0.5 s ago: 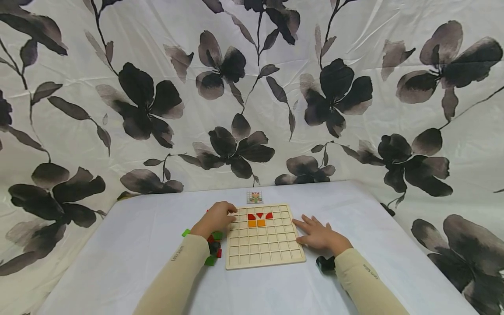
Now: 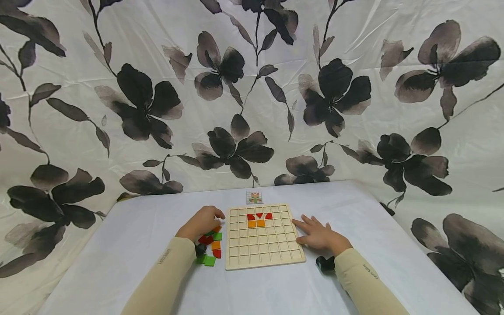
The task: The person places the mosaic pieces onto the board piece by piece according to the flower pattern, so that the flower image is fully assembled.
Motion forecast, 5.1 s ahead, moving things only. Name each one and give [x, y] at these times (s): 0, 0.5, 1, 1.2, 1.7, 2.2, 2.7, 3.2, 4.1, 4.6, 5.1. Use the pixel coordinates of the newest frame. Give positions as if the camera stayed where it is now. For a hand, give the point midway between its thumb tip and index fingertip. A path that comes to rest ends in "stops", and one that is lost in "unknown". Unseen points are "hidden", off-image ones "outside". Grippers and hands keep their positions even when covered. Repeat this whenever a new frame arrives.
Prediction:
orange square tile: [217, 228] [217, 228] [217, 228] [218, 226] [223, 220] [241, 216] [258, 217] [267, 218] [270, 222] stops
left hand: [216, 220] [212, 227] [214, 226] [214, 226] [221, 220] [238, 214] [253, 217] [263, 217] [265, 221] stops

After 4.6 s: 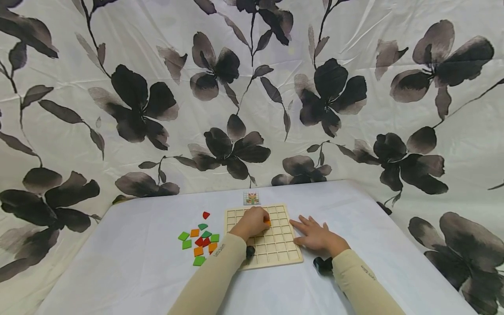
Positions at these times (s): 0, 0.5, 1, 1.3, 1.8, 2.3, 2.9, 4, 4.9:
orange square tile: [198, 251] [198, 251] [198, 251] [198, 251] [198, 251] [198, 251] [198, 251] [195, 250] [218, 235]
left hand: [263, 223] [263, 222] [258, 219] [245, 217] [222, 219] [204, 228] [194, 244] [188, 250] [212, 235]

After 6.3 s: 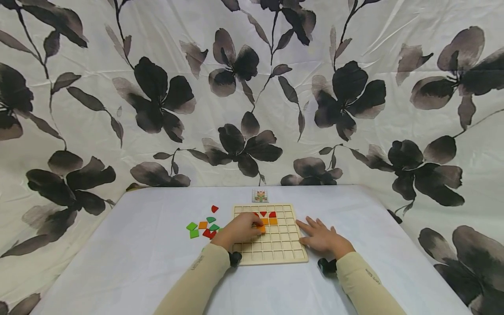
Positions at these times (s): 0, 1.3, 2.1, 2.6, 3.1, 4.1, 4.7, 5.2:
left hand: [255, 228] [259, 229] [242, 222] [224, 223] [216, 228] [206, 228] stops

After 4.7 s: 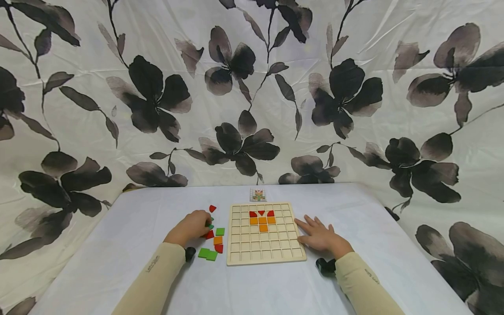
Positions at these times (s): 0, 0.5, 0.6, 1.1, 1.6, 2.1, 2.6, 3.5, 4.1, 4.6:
teal quarter-circle tile: [209, 227] [208, 225] [207, 223] [207, 223] [210, 221] [231, 223] [253, 224] [256, 229] stops
left hand: [204, 227] [203, 227] [203, 228] [202, 228] [207, 224] [226, 221] [245, 222] [250, 226] [248, 227] [240, 220]

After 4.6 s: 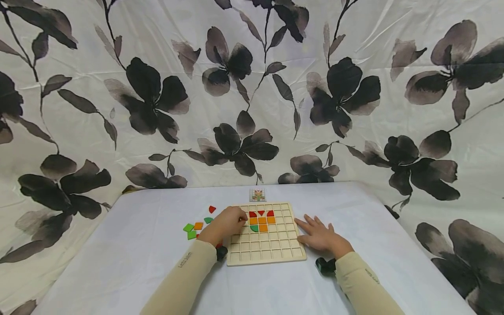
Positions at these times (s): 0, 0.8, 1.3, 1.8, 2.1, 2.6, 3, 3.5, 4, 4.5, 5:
teal quarter-circle tile: [208, 220] [208, 220] [208, 220] [214, 217] [221, 219] [238, 219] [252, 221] [265, 222] [271, 226] stops
left hand: [240, 221] [203, 218] [203, 221] [209, 218] [217, 218] [234, 219] [246, 221] [259, 223] [265, 227] [265, 229] [261, 226]

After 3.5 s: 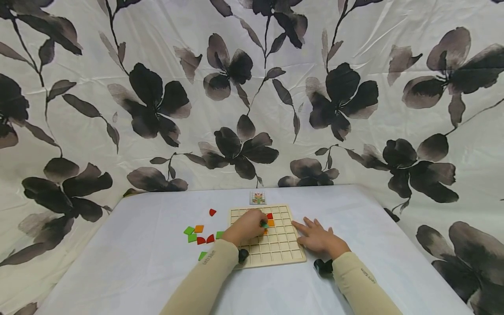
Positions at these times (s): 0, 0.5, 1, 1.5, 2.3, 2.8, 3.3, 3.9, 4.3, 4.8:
green square tile: [220, 234] [220, 234] [220, 234] [220, 234] [220, 234] [220, 234] [220, 234] [221, 234] [222, 232] [241, 228]
left hand: [259, 226] [265, 229] [265, 232] [261, 228] [234, 222] [221, 225] [214, 230] [214, 232] [216, 232] [236, 228]

